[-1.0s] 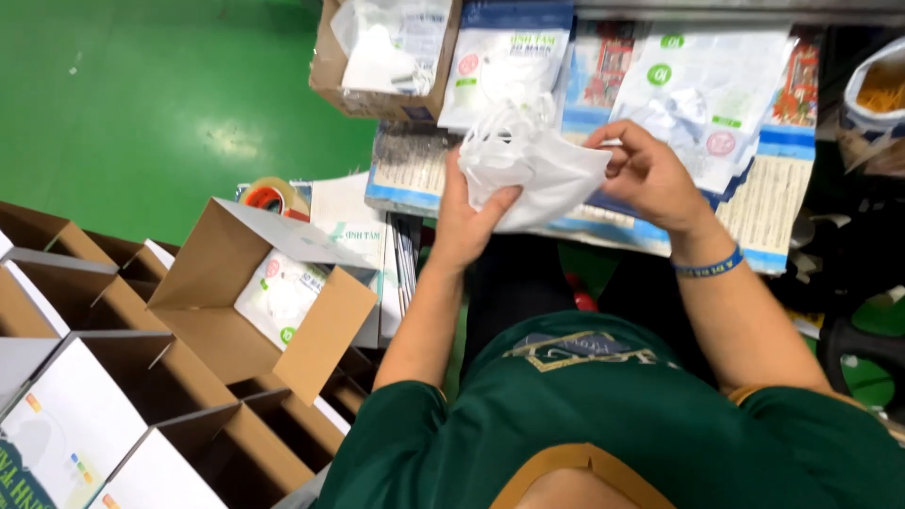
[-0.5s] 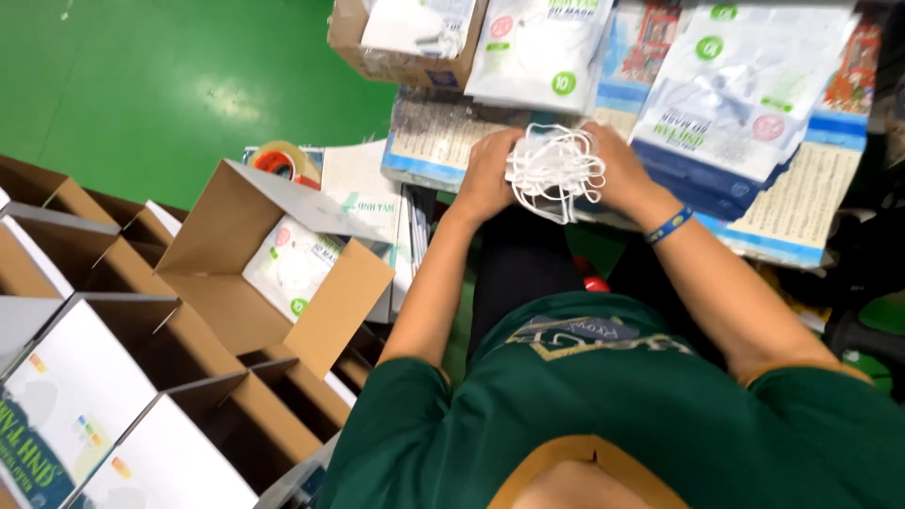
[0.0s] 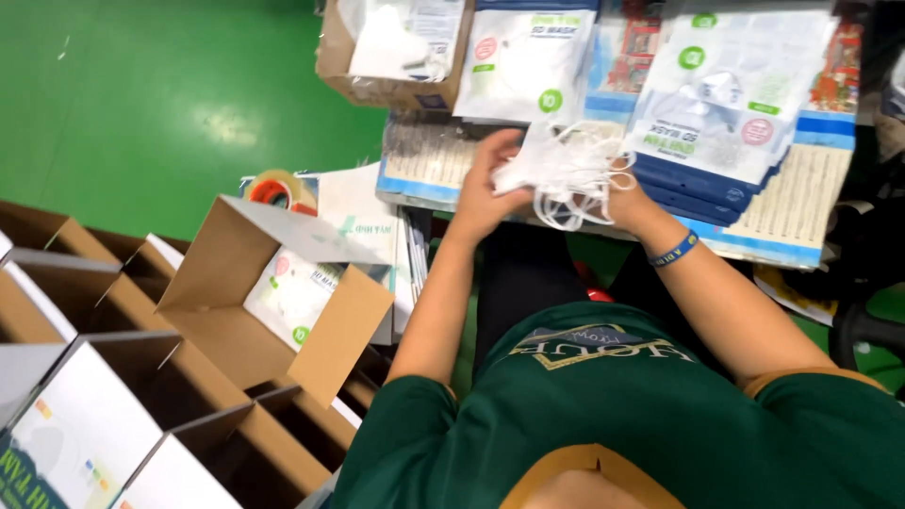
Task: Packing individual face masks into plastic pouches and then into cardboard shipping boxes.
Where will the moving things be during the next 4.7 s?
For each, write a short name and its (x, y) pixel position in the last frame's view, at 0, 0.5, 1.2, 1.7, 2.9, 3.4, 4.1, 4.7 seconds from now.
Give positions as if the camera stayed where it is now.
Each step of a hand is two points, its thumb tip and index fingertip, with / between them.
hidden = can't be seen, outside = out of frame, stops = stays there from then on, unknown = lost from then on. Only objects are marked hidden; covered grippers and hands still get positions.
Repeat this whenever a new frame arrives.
bunch of white face masks: (560, 170) (521, 214) (647, 269) (639, 193) (610, 210) (612, 210) hidden hidden
white and blue plastic mask pouch: (721, 99) (732, 117) (726, 117) (742, 103) (726, 193) (699, 191) (674, 304) (647, 298)
left hand: (534, 192)/(520, 138) (531, 216)/(517, 205) (651, 268)/(651, 249) (628, 181)/(640, 157) (621, 227)/(625, 207) (609, 218)/(627, 204) (627, 303)/(634, 289) (615, 272)/(598, 267)
right hand: (559, 201)/(556, 169) (705, 187)/(709, 171) (686, 157)/(685, 144) (702, 160)/(686, 141) (646, 246)/(649, 195) (622, 246)/(631, 199) (653, 295)/(656, 281) (650, 271)/(662, 274)

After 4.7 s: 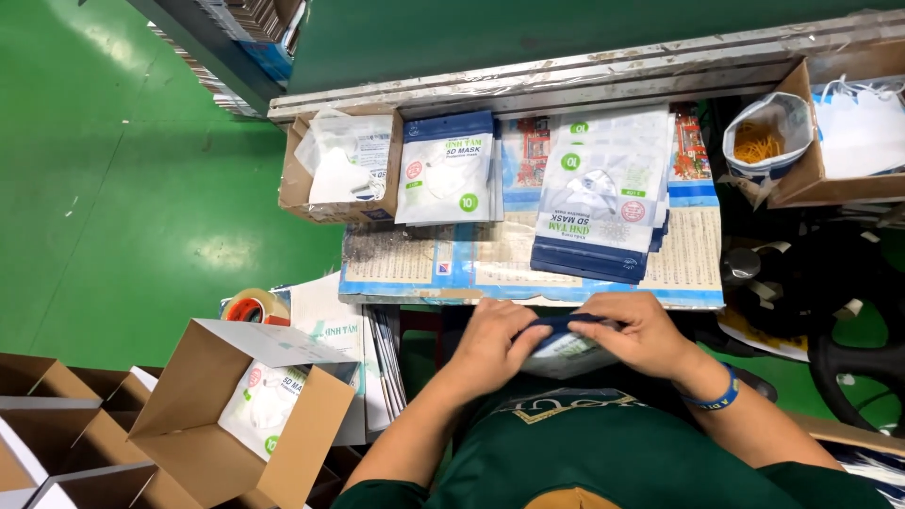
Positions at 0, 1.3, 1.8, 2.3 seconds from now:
stack of filled mask pouches: (447, 170) hidden (445, 297) (201, 419)

